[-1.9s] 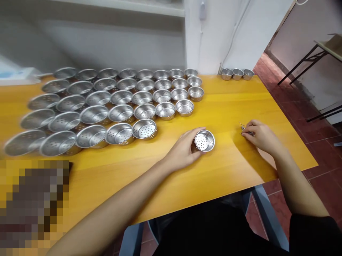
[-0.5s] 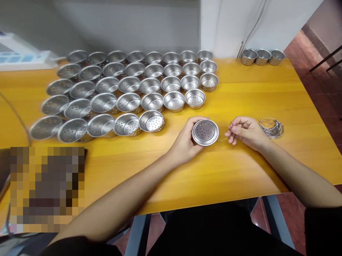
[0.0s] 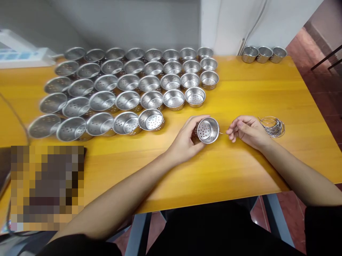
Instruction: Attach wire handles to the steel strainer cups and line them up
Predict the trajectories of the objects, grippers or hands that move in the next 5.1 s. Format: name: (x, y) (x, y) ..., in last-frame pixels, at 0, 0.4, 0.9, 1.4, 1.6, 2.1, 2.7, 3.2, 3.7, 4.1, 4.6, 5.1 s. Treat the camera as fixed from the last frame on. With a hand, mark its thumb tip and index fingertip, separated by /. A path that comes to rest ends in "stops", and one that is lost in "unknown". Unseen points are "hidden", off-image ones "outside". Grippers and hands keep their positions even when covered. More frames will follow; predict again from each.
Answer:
perforated steel strainer cup: (207, 130) (208, 130) (208, 131) (211, 137) (212, 140) (212, 142) (213, 143) stops
curved wire handle: (226, 133) (229, 132) (232, 131) (227, 136) (226, 134) (225, 139) (224, 140) hidden hidden hidden hidden hidden
left hand: (209, 141)/(208, 118) (210, 142)/(209, 118) (210, 143)/(210, 117) (205, 148)/(217, 126) (208, 152)/(219, 128) (218, 161)/(219, 130) (218, 162)/(220, 131) (218, 165)/(222, 134) stops
right hand: (237, 123)/(232, 128) (244, 121)/(237, 129) (244, 123)/(238, 135) (238, 131)/(234, 146) (237, 137)/(236, 149) (229, 144)/(230, 152) (225, 148)/(225, 154) (220, 150)/(221, 157) (220, 150)/(222, 157) (218, 151)/(227, 158) (219, 153)/(225, 159) (217, 150)/(227, 158)

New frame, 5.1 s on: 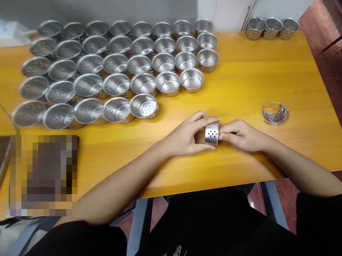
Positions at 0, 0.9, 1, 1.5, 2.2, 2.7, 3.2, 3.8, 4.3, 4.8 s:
right hand: (215, 139)/(225, 146) (216, 140)/(225, 146) (216, 139)/(224, 145) (218, 141)/(227, 147) (216, 143)/(223, 146) (214, 143)/(220, 147) (214, 144)/(221, 147) (214, 141)/(222, 146) (215, 140)/(222, 143) (219, 123)/(223, 121)

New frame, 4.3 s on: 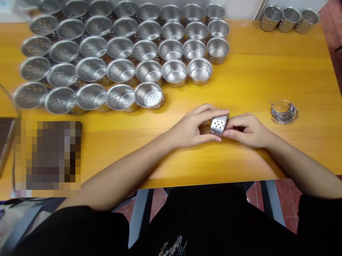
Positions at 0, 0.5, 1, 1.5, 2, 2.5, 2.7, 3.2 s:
perforated steel strainer cup: (219, 125) (217, 123) (217, 123) (220, 126) (216, 115) (217, 123) (218, 124) (219, 121)
left hand: (221, 145)/(230, 114) (221, 145)/(227, 110) (221, 143)/(227, 109) (221, 147)/(232, 114) (219, 137)/(222, 100) (221, 145)/(228, 109) (221, 145)/(230, 111) (220, 143)/(227, 107)
right hand: (221, 136)/(227, 139) (226, 118)/(230, 117) (222, 124)/(220, 129) (230, 135)/(231, 138) (229, 122)/(231, 122) (225, 123)/(220, 125) (223, 132)/(226, 138) (227, 132)/(233, 130)

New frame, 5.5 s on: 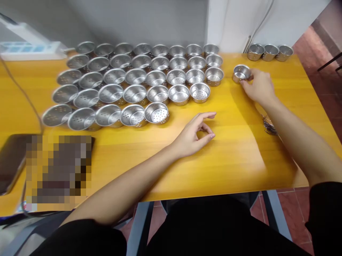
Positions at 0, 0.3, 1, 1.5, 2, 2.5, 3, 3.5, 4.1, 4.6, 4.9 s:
perforated steel strainer cup: (242, 74) (243, 61) (242, 53) stops
perforated steel strainer cup: (200, 92) (200, 92) (200, 92) (200, 92) (200, 92) (218, 125) (218, 138) (218, 137) (214, 126) (214, 132) (214, 133)
curved wire handle: hidden hidden hidden hidden hidden hidden (271, 114) (280, 103) (240, 111) (236, 123) (234, 125)
left hand: (214, 136)/(216, 116) (213, 135)/(216, 117) (214, 137)/(219, 126) (215, 138)/(219, 129) (221, 157)/(222, 159) (219, 143)/(217, 121) (220, 151)/(222, 120) (218, 150)/(222, 121) (215, 139)/(214, 111) (215, 145)/(220, 111) (215, 148)/(220, 114)
right hand: (242, 81)/(243, 77) (235, 74)/(238, 67) (234, 72)/(240, 63) (234, 70)/(238, 61) (193, 115)/(184, 105) (227, 130)/(226, 132) (275, 114)/(273, 113) (285, 106)/(285, 105) (238, 121)/(240, 121) (233, 130)/(230, 134) (232, 133)/(229, 139)

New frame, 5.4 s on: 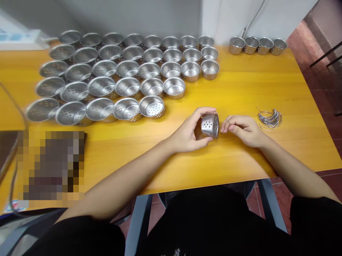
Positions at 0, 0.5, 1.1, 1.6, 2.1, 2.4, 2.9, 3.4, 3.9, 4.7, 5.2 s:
perforated steel strainer cup: (210, 125) (210, 126) (213, 130) (213, 131) (213, 133) (213, 133) (212, 133) (213, 134) (213, 134) (206, 121) (196, 120)
curved wire handle: (227, 121) (225, 122) (222, 127) hidden hidden hidden hidden hidden hidden (250, 104) (245, 106)
left hand: (212, 142)/(215, 112) (213, 142)/(216, 115) (214, 145)/(221, 120) (213, 147)/(221, 122) (214, 147)/(222, 123) (215, 147)/(223, 122) (215, 147)/(223, 124) (215, 148)/(223, 124) (215, 148)/(223, 123) (199, 127)/(212, 103) (178, 122)/(209, 106)
right hand: (226, 128)/(224, 134) (226, 129)/(224, 135) (219, 135)/(230, 143) (217, 135)/(231, 142) (218, 135)/(232, 142) (219, 135)/(232, 142) (219, 134)/(230, 143) (219, 135)/(230, 143) (220, 134)/(234, 141) (262, 94)/(250, 122) (249, 103)/(246, 126)

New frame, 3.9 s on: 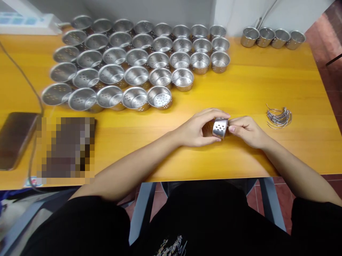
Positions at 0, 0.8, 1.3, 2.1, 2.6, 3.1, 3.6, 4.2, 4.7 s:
perforated steel strainer cup: (220, 128) (214, 114) (204, 113) (211, 113) (219, 122) (220, 123) stops
curved wire handle: hidden (261, 100) (255, 102) (249, 105) (231, 124) (230, 124) hidden hidden hidden
left hand: (220, 143)/(231, 118) (206, 120)/(220, 97) (186, 113)/(217, 100) (195, 113)/(210, 101) (219, 140)/(224, 113) (220, 142)/(226, 115) (220, 142)/(226, 118) stops
right hand: (226, 129)/(240, 137) (276, 89)/(258, 118) (260, 98)/(254, 123) (253, 105)/(250, 126) (245, 117)/(250, 135) (239, 125)/(246, 138) (228, 128)/(239, 137) stops

